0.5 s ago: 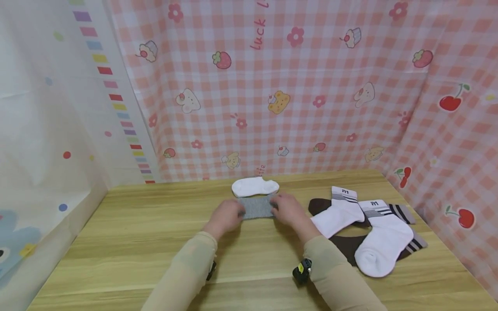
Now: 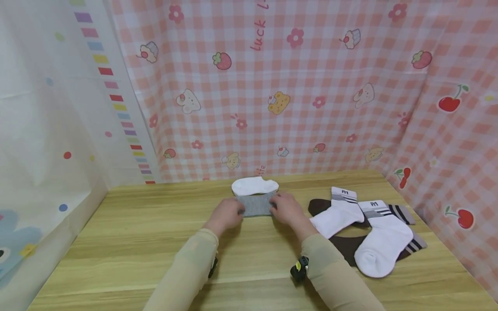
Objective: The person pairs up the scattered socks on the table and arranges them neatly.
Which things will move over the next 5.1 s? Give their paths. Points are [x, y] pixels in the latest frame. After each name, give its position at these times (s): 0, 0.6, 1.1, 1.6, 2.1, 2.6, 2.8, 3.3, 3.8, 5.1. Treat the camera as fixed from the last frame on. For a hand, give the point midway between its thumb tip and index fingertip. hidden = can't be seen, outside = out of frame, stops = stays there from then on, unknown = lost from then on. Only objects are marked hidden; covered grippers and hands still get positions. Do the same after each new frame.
left hand: [242, 211] [242, 211] [244, 210] [249, 207] [252, 205] [259, 205] [263, 206] [275, 208] [284, 213] [296, 219]

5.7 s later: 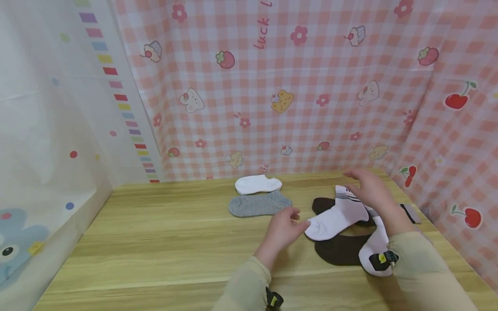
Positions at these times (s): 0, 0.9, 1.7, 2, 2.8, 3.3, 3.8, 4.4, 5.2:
left hand: [301, 214] [301, 217] [306, 223] [305, 223] [307, 222] [306, 224] [305, 223] stops
right hand: [339, 179] [344, 184] [344, 187] [343, 188] [343, 190] [344, 192] [345, 194] [346, 194] [348, 184]

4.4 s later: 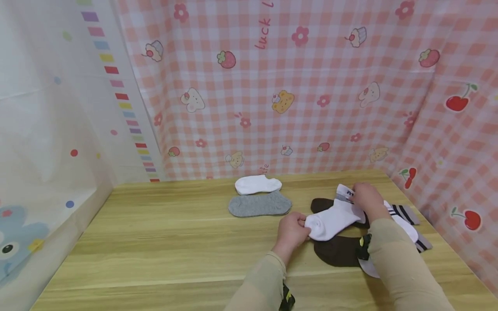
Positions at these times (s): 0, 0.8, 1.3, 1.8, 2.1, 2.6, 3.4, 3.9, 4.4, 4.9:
white sock with black-striped cuff: [338, 217] [339, 217] [334, 216] [325, 216] [319, 215] [310, 215] [290, 220] [279, 225] [273, 229] [268, 233]
left hand: [304, 223] [302, 221] [296, 217] [286, 211] [279, 209] [267, 206] [247, 205] [239, 209] [232, 211] [227, 214]
right hand: [346, 195] [348, 185] [346, 183] [344, 184] [342, 184] [337, 185] [319, 196] [311, 204] [305, 209] [302, 215]

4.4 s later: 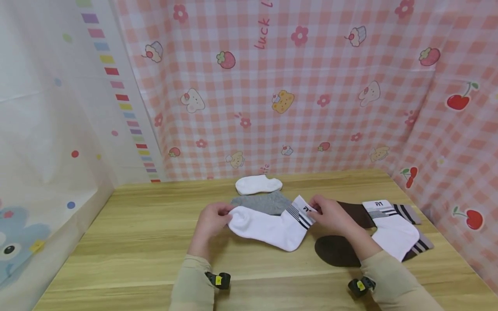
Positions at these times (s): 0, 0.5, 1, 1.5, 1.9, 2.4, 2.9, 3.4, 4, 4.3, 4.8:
white sock with black-striped cuff: [273, 229] [269, 234] [267, 236] [267, 237] [266, 237] [266, 237] [266, 237] [267, 237] [274, 238] stops
left hand: [233, 211] [228, 215] [226, 219] [224, 221] [222, 222] [221, 223] [220, 222] [221, 219] [226, 210] [230, 211] [244, 215]
right hand: [305, 209] [302, 215] [300, 221] [300, 222] [301, 222] [301, 222] [301, 222] [302, 220] [304, 216] [306, 218] [309, 217]

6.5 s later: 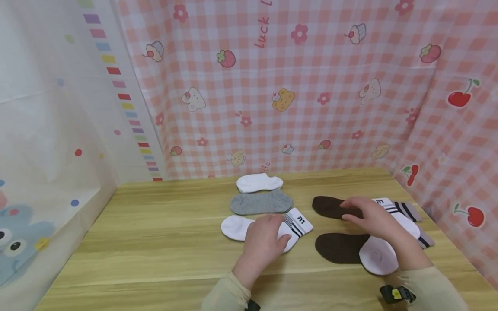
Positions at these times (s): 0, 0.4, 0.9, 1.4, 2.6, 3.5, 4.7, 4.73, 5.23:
white sock with black-striped cuff: [385, 249] [385, 249] [385, 249] [385, 249] [385, 249] [385, 249] [389, 236] stops
left hand: [284, 224] [292, 230] [309, 235] [329, 244] [359, 249] [360, 251] [363, 251] stops
right hand: [336, 209] [341, 210] [350, 205] [360, 201] [366, 199] stops

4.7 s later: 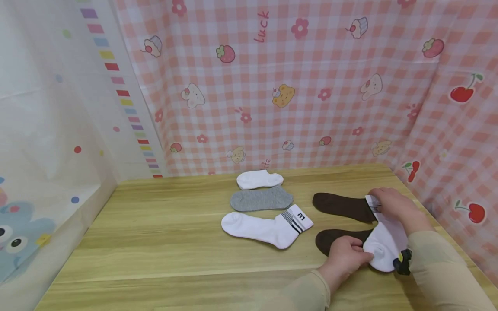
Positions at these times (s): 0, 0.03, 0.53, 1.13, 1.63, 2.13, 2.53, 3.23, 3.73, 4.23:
white sock with black-striped cuff: [390, 234] [390, 234] [391, 234] [395, 231] [390, 224] [378, 214] [367, 211] [355, 210] [346, 209] [333, 208]
left hand: [363, 247] [363, 247] [364, 250] [365, 248] [354, 234] [340, 220] [327, 213] [312, 205] [301, 201] [289, 197]
right hand: [366, 200] [366, 200] [368, 198] [374, 191] [380, 183] [377, 178] [376, 175] [372, 174] [365, 174] [356, 174]

